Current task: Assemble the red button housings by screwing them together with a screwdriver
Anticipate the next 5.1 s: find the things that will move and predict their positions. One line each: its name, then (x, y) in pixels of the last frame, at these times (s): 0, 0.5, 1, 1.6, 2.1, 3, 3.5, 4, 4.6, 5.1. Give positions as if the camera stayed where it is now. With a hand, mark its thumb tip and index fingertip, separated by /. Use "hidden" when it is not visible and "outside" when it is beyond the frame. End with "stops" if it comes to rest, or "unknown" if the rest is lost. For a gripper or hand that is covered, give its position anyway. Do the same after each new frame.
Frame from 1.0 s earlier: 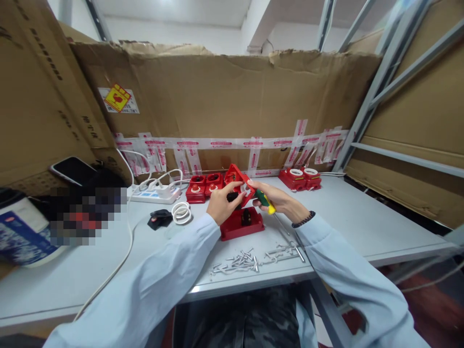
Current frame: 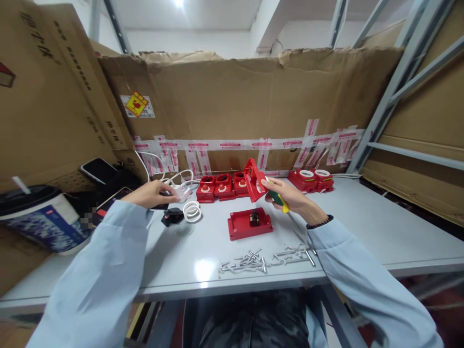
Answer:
green and yellow screwdriver: (278, 200) (279, 200) (278, 195) (276, 194) (275, 187) (270, 194) (267, 196) (260, 213) (264, 199) (264, 200)
red housing cover: (254, 180) (253, 181) (254, 181) (264, 201) (251, 193) (245, 198) (250, 202) (236, 210) (239, 201) (239, 200)
white plastic ring: (262, 181) (264, 180) (265, 181) (270, 197) (261, 189) (255, 190) (257, 191) (245, 205) (249, 201) (248, 200)
black plastic insert: (166, 193) (173, 203) (174, 206) (174, 211) stops
left hand: (186, 201)/(180, 202) (184, 209)/(183, 205) (189, 208)/(185, 208) (256, 219)/(260, 208) (245, 203)/(243, 183) (250, 213)/(241, 181) (250, 214)/(246, 185) (236, 183)/(246, 197) (238, 188)/(236, 183) (238, 190)/(234, 178)
right hand: (262, 182)/(263, 188) (261, 184)/(262, 189) (260, 188)/(262, 186) (267, 207)/(273, 193) (262, 201)/(262, 181) (256, 193)/(256, 189) (258, 198)/(256, 189) (255, 216)/(241, 206) (249, 209)/(248, 195) (250, 202)/(247, 196)

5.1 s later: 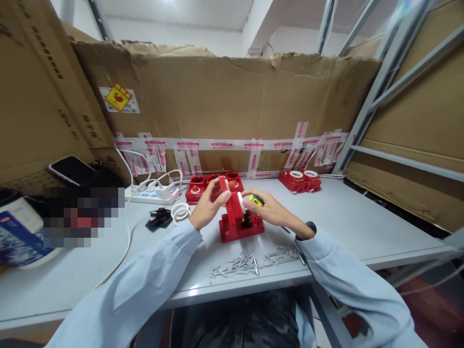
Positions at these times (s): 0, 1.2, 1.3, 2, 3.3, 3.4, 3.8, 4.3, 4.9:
green and yellow screwdriver: (256, 201) (258, 201) (258, 201) (260, 200) (265, 203) (268, 199) (279, 180) (276, 182) (279, 179)
red housing cover: (231, 201) (232, 206) (232, 207) (231, 205) (233, 212) (232, 210) (240, 210) (243, 217) (257, 192)
red housing base: (241, 228) (241, 228) (241, 228) (241, 228) (241, 228) (241, 228) (241, 228) (246, 227) (258, 199)
white plastic ring: (241, 201) (242, 202) (242, 203) (240, 199) (246, 207) (251, 201) (261, 177) (258, 180) (262, 177)
left hand: (230, 190)/(226, 179) (232, 191)/(234, 195) (232, 193)/(234, 194) (227, 187)/(232, 194) (233, 203)/(230, 202) (230, 197)/(228, 203) (244, 217)/(231, 201) (242, 233)/(237, 213) (262, 202)/(253, 185)
right hand: (243, 203)/(239, 197) (246, 202)/(241, 203) (244, 207)/(241, 204) (246, 211)/(240, 197) (256, 220)/(242, 199) (258, 217)/(244, 195) (261, 185)/(262, 171) (259, 188)/(260, 174) (262, 185)/(263, 171)

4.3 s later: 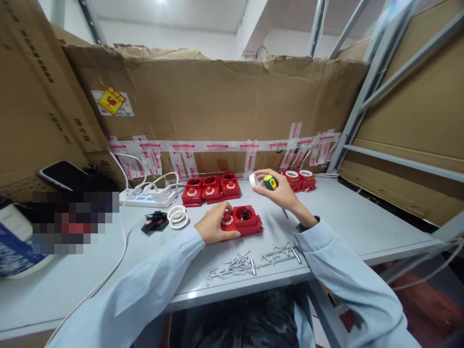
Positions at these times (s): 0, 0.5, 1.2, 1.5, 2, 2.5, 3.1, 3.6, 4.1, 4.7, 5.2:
green and yellow screwdriver: (270, 183) (274, 179) (275, 179) (275, 179) (265, 185) (258, 193) (259, 193) (256, 186) (261, 171) (277, 186) (281, 195)
red housing cover: (239, 217) (254, 193) (250, 188) (249, 186) (248, 185) (246, 183) (246, 183) (246, 183) (246, 183) (251, 191) (253, 200)
red housing base: (242, 228) (254, 199) (251, 196) (250, 194) (248, 193) (246, 193) (246, 193) (246, 193) (246, 193) (251, 201) (255, 209)
white plastic ring: (253, 181) (257, 178) (259, 178) (258, 178) (249, 184) (178, 212) (176, 208) (178, 211) hidden hidden hidden
left hand: (238, 234)/(233, 214) (258, 202)/(249, 186) unknown
right hand: (254, 188)/(255, 175) (257, 186)/(258, 172) (259, 184)/(260, 171) (258, 185)/(259, 172) (250, 188)/(251, 186) (245, 198)/(244, 196) (248, 197)/(248, 194) (253, 190)/(251, 184) (255, 176)/(255, 171) (254, 181)/(261, 187) (272, 203)/(270, 203)

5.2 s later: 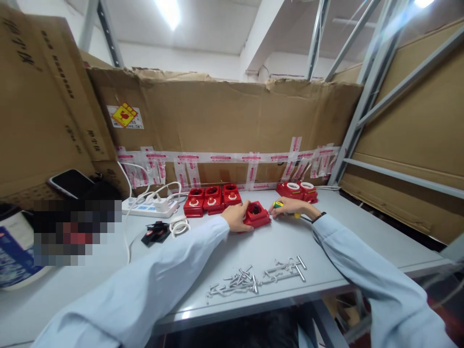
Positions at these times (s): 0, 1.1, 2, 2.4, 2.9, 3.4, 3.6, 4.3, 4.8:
green and yellow screwdriver: (283, 207) (278, 208) (262, 203) (274, 207) (250, 205) (252, 212) (256, 220) (311, 199) (297, 235)
red housing cover: (254, 212) (250, 206) (230, 195) (228, 199) (233, 207) (235, 207) (231, 202) (215, 202) (214, 208)
red housing base: (257, 221) (252, 215) (232, 187) (229, 188) (236, 193) (237, 193) (232, 188) (214, 193) (214, 199)
white string with metal pin: hidden hidden (247, 206) (244, 208) (234, 225) (243, 228) (244, 230) (279, 216) (273, 263)
left hand: (253, 230)/(250, 207) (247, 223)/(248, 198) (231, 198)/(225, 184) (230, 193)/(227, 190) (238, 196)/(238, 201) (239, 194)/(239, 200) (234, 189)/(234, 194) (214, 195)/(212, 191) (216, 205)/(212, 198)
right hand: (273, 215)/(271, 215) (269, 214)/(272, 218) (259, 212)/(261, 211) (271, 214)/(274, 213) (250, 207)/(244, 203) (250, 216)/(246, 213) (257, 224)/(252, 222) (298, 202)/(294, 198) (293, 235)/(286, 236)

